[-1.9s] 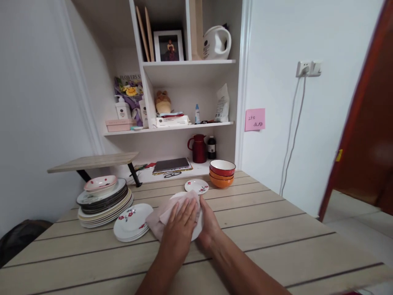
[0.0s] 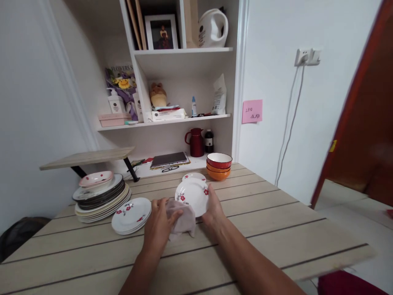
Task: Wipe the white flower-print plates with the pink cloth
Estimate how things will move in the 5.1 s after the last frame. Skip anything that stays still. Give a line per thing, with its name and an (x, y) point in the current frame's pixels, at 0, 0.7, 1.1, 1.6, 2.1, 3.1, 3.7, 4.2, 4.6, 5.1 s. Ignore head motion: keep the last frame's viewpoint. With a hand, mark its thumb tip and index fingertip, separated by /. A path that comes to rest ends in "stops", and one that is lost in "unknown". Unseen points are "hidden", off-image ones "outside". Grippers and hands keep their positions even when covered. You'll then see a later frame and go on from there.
white flower-print plate: (192, 198) (185, 208) (181, 212) (187, 205) (180, 213) (181, 206) (185, 211) (181, 216) (186, 206) (179, 214)
pink cloth: (182, 218) (165, 202) (178, 211) (188, 202) (182, 203) (190, 207) (183, 203) (181, 204) (184, 203) (181, 201)
left hand: (177, 210)/(170, 202) (162, 198)/(159, 195) (174, 204)/(167, 192) (189, 215)/(189, 198) (180, 209)/(182, 192) (183, 215)/(192, 199) (182, 212)/(184, 196) (181, 210)/(184, 193) (177, 211)/(183, 196) (183, 208)/(182, 194)
right hand: (208, 185)/(195, 183) (196, 189)/(185, 191) (190, 192)/(179, 196) (198, 188)/(186, 190) (189, 190)/(175, 195) (194, 189)/(181, 195) (192, 194)/(183, 195) (186, 196)/(177, 199) (195, 189)/(183, 190) (190, 192)/(177, 194)

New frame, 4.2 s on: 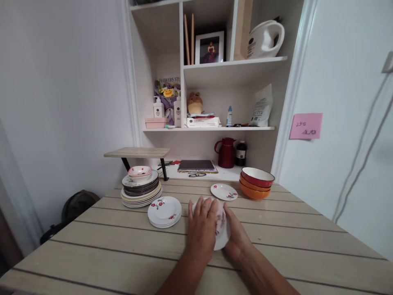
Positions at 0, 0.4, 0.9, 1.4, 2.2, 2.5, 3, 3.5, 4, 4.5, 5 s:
white flower-print plate: (213, 225) (219, 216) (212, 221) (215, 219) (219, 216) (209, 218) (211, 225) (219, 216) (220, 214) (214, 212) (205, 215)
pink cloth: (214, 212) (218, 212) (215, 209) (226, 218) (210, 207) (222, 215) (211, 210) (219, 210) (217, 209) (210, 207) (201, 210)
left hand: (213, 218)/(218, 202) (210, 218)/(217, 204) (217, 216)/(216, 202) (221, 223)/(228, 211) (208, 212)/(208, 197) (226, 229)/(226, 205) (210, 213)/(206, 195) (215, 220)/(220, 202) (214, 212)/(199, 191) (220, 221)/(220, 204) (208, 222)/(211, 209)
right hand: (220, 205)/(210, 205) (231, 200)/(216, 198) (225, 201)/(210, 200) unknown

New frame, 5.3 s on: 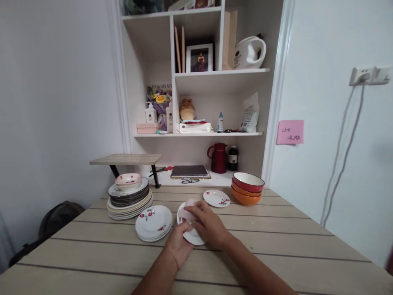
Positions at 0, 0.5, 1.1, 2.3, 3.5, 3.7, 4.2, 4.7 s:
white flower-print plate: (193, 223) (203, 230) (202, 227) (203, 228) (203, 229) (203, 229) (205, 230) (200, 224)
pink cloth: (189, 213) (194, 219) (197, 214) (201, 215) (199, 218) (195, 225) (201, 219) (200, 236)
left hand: (196, 226)/(198, 215) (191, 210)/(208, 215) (189, 210)/(205, 214) (191, 210)/(207, 213) (189, 210)/(208, 213) (188, 209)/(208, 213) (189, 209)/(209, 213) (186, 209)/(204, 212)
right hand: (195, 225)/(186, 210) (196, 222)/(189, 210) (199, 219)/(195, 210) (205, 218)/(198, 207) (195, 223)/(188, 218) (196, 231)/(189, 227) (200, 218)/(195, 211) (200, 236)/(194, 229)

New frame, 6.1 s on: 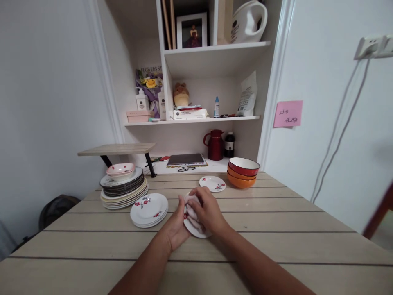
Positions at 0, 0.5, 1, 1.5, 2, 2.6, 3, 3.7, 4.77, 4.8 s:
white flower-print plate: (198, 215) (192, 210) (198, 215) (196, 213) (196, 212) (198, 214) (199, 216) (195, 211) stops
pink cloth: (193, 211) (198, 214) (193, 219) (197, 220) (202, 210) (203, 207) (192, 213) (192, 204) (193, 216) (191, 215)
left hand: (184, 196)/(203, 200) (180, 195)/(195, 195) (183, 195)/(202, 200) (182, 196)/(202, 201) (183, 196)/(200, 198) (183, 196)/(202, 199) (185, 197)/(203, 202) (182, 195)/(199, 197) stops
right hand: (193, 202)/(190, 198) (204, 232)/(187, 205) (192, 213)/(184, 204) (198, 223)/(190, 207) (201, 210)/(198, 199) (202, 203)/(200, 195) (192, 208)/(186, 199) (194, 212)/(190, 194) (197, 219)/(187, 209) (196, 218)/(185, 207)

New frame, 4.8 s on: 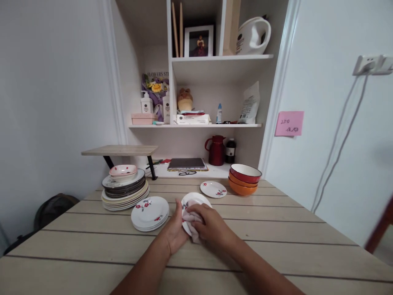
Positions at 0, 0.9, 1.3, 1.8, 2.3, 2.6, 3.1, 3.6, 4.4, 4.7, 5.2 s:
white flower-print plate: (196, 215) (201, 224) (196, 216) (196, 215) (197, 217) (192, 213) (196, 215) stops
pink cloth: (193, 220) (195, 204) (195, 217) (200, 212) (195, 206) (200, 217) (197, 208) (199, 200) (201, 211) (191, 221) (201, 209)
left hand: (182, 199)/(201, 202) (187, 201)/(205, 206) (184, 201)/(202, 204) (185, 201)/(201, 201) (192, 202)/(201, 200) (188, 201)/(196, 199) (188, 200)/(199, 199) (187, 200)/(203, 200) (187, 200)/(201, 200) (184, 200)/(203, 205) (188, 199)/(202, 200)
right hand: (198, 223)/(187, 212) (202, 213)/(193, 203) (202, 226)/(192, 217) (208, 219)/(203, 208) (200, 216)/(191, 201) (207, 222)/(200, 211) (205, 215)/(200, 201) (199, 216)/(195, 193) (204, 220)/(200, 204) (195, 230)/(188, 204) (205, 216)/(201, 202)

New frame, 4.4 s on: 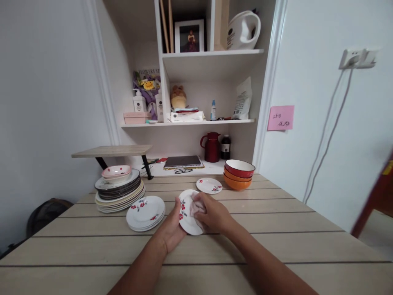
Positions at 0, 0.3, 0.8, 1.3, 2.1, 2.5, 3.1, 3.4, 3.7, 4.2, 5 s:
pink cloth: (196, 208) (186, 219) (197, 206) (185, 204) (185, 217) (199, 220) (200, 216) (186, 219) (200, 206) (192, 207) (194, 207)
right hand: (199, 217)/(195, 202) (190, 228)/(183, 202) (200, 214)/(196, 199) (191, 215)/(179, 198) (190, 222)/(181, 208) (201, 224)/(196, 213) (200, 220)/(199, 207) (188, 223)/(182, 206) (199, 209)/(201, 198) (191, 210)/(189, 198) (193, 208)/(192, 197)

